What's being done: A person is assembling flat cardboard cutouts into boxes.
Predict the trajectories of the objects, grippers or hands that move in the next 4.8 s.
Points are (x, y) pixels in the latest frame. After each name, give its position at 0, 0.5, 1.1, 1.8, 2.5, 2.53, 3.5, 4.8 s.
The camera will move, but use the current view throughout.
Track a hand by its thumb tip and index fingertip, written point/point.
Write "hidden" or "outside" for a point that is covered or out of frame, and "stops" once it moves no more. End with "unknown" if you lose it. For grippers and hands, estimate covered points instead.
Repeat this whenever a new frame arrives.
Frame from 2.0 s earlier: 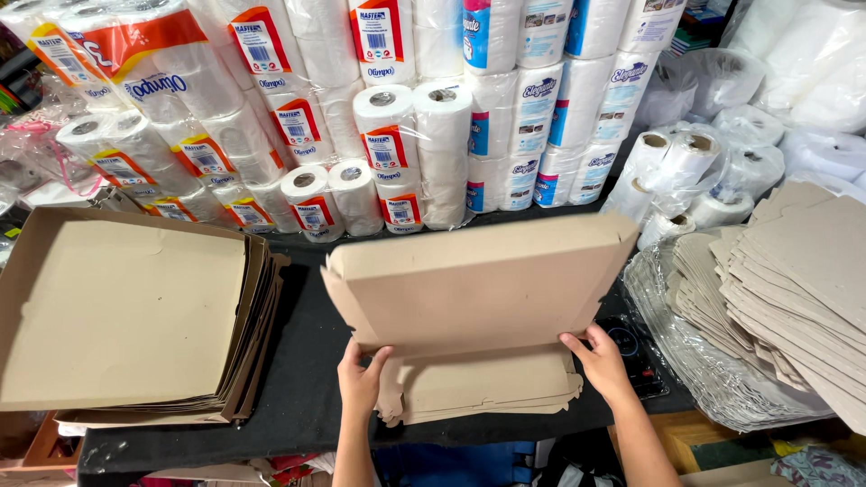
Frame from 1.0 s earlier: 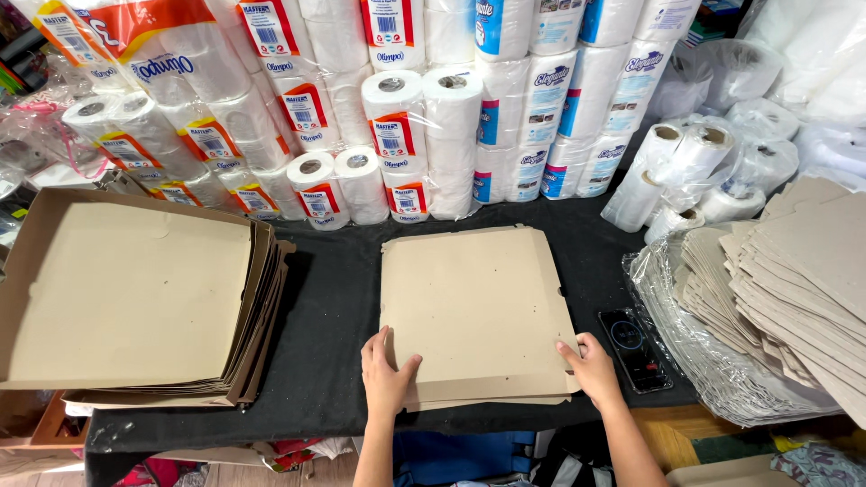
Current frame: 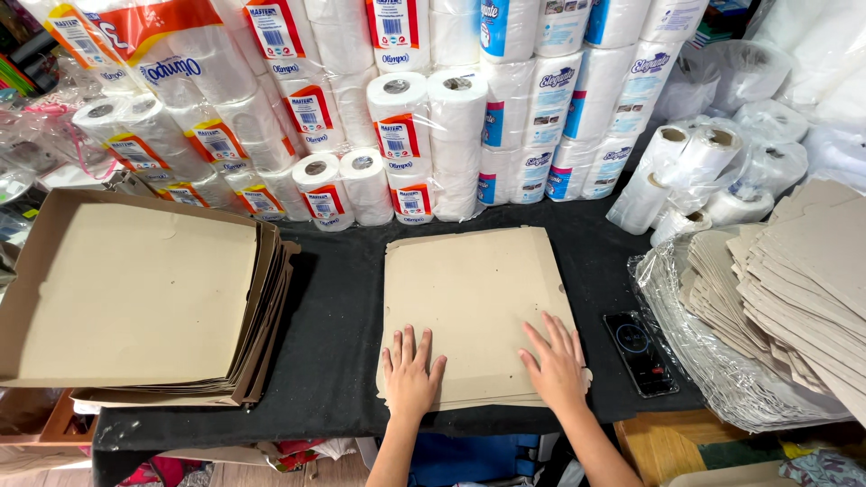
left hand: (444, 357)/(428, 329) (443, 366)/(429, 337) (326, 402)/(308, 384) (211, 420)/(194, 406) (176, 392)/(176, 381) (175, 391)/(176, 381) (204, 389)/(160, 376) (229, 386)/(203, 399)
right hand: (520, 350)/(523, 322) (491, 350)/(494, 331) (366, 369)/(358, 353) (227, 380)/(208, 372) (207, 384)/(204, 382) (206, 383)/(204, 381) (204, 377)/(209, 379) (184, 381)/(189, 386)

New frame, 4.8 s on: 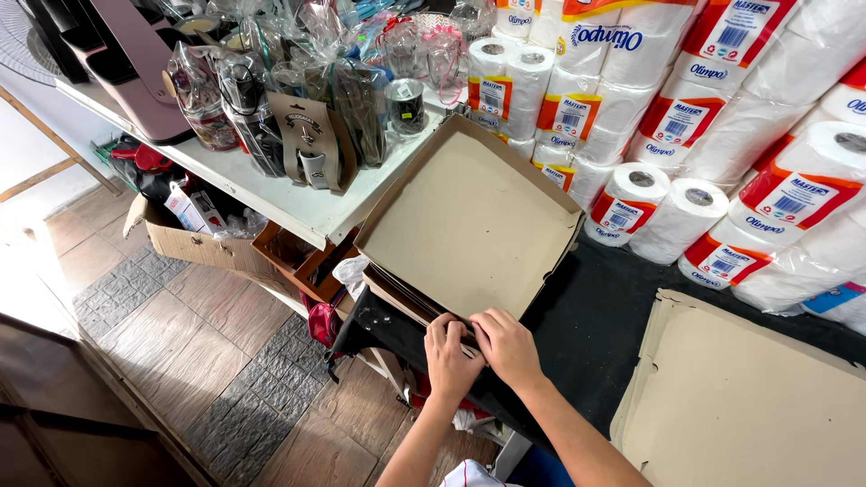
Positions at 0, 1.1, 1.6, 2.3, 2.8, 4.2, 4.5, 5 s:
brown cardboard box cutout: (470, 226) (461, 262) (475, 273) (620, 295) (750, 359) (739, 386) stops
left hand: (482, 340)/(463, 339) (469, 337)/(467, 320) (493, 350)/(477, 322) (579, 382)/(575, 388) (727, 459)/(740, 461) outside outside outside
right hand: (475, 322)/(473, 327) (489, 366)/(488, 360) (526, 374)/(518, 369) (641, 414)/(630, 400) (726, 470)/(718, 460) outside outside outside

